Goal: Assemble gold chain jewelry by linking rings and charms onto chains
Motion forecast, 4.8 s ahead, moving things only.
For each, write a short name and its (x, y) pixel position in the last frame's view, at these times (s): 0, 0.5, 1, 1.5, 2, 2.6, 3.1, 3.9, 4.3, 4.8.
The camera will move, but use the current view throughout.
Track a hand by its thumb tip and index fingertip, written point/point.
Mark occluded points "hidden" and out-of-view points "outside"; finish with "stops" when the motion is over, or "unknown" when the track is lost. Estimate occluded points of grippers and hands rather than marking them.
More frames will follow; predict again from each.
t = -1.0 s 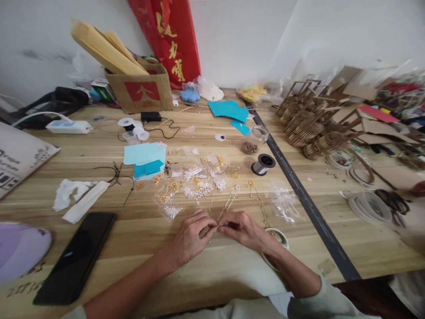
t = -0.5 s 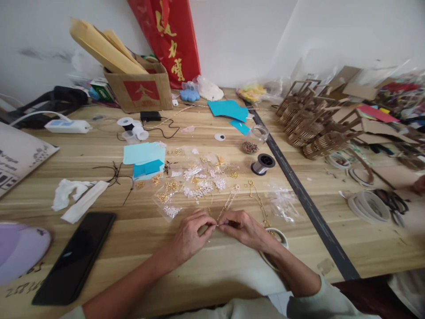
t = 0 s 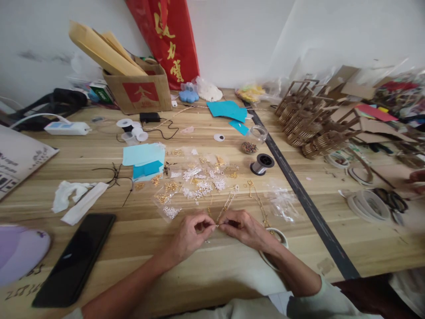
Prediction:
left hand: (213, 225)/(214, 231) (212, 225)/(213, 231) (211, 223)/(211, 230) (210, 223)/(211, 230) (210, 224)/(211, 230) (211, 225)/(211, 230) (211, 225)/(213, 231) (210, 222)/(212, 227) (207, 217)/(211, 218) (214, 224)/(215, 228)
right hand: (221, 227)/(220, 231) (222, 226)/(221, 230) (224, 223)/(224, 228) (221, 229)/(220, 233) (221, 229)/(220, 233) (220, 229)/(220, 233) (218, 229)/(218, 232) (218, 227)/(217, 227) (220, 227)/(218, 225) (227, 215)/(224, 222)

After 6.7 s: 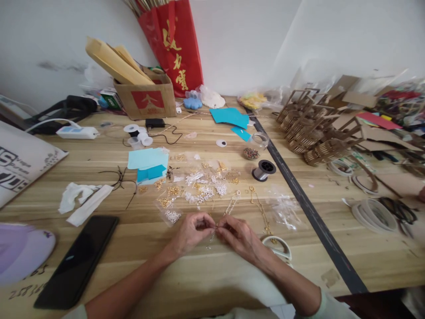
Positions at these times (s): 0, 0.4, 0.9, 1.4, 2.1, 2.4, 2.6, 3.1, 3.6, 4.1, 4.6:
left hand: (214, 230)/(214, 231) (217, 234)/(218, 231) (218, 233)/(218, 239) (215, 232)/(218, 234) (216, 232)/(218, 237) (216, 230)/(216, 235) stops

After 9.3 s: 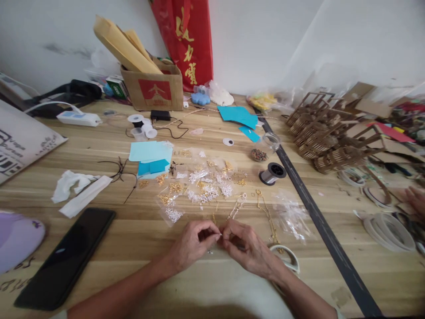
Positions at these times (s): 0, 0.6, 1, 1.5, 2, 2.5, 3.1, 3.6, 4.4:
left hand: (219, 236)/(219, 242) (220, 237)/(219, 243) (220, 235)/(218, 243) (221, 238)/(218, 246) (219, 243)/(220, 249) (212, 243)/(211, 249) (212, 251)/(209, 258) (209, 249)/(208, 256) (209, 244)/(210, 250)
right hand: (226, 245)/(226, 248) (226, 242)/(225, 247) (225, 239)/(226, 244) (228, 234)/(224, 233) (224, 243)/(225, 248) (227, 249)/(227, 256) stops

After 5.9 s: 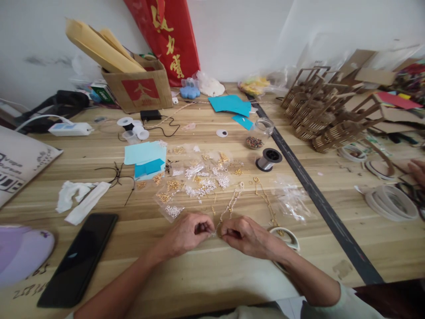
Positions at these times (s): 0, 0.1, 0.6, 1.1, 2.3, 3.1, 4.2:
small shiny charm: (212, 234) (212, 234) (213, 236) (213, 238) (213, 239) (217, 236) (220, 232)
left hand: (209, 233)/(212, 235) (209, 234)/(212, 236) (208, 236)/(212, 238) (207, 238)/(212, 240) (211, 238)/(210, 245) (212, 235)/(213, 241) (222, 237)/(217, 239)

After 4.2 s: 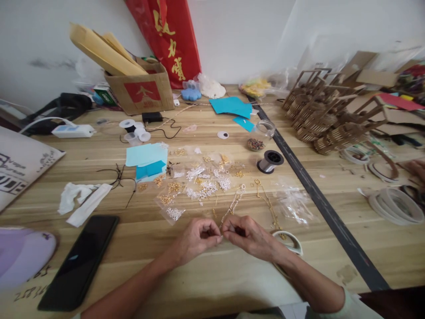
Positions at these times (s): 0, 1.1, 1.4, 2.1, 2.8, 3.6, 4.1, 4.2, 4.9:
right hand: (224, 235)/(225, 240) (224, 236)/(225, 240) (223, 237)/(224, 242) (223, 238)/(222, 243) (222, 238)/(224, 242) (223, 236)/(223, 238) (227, 228)/(223, 235) (226, 229)/(224, 235) (226, 244)/(222, 247)

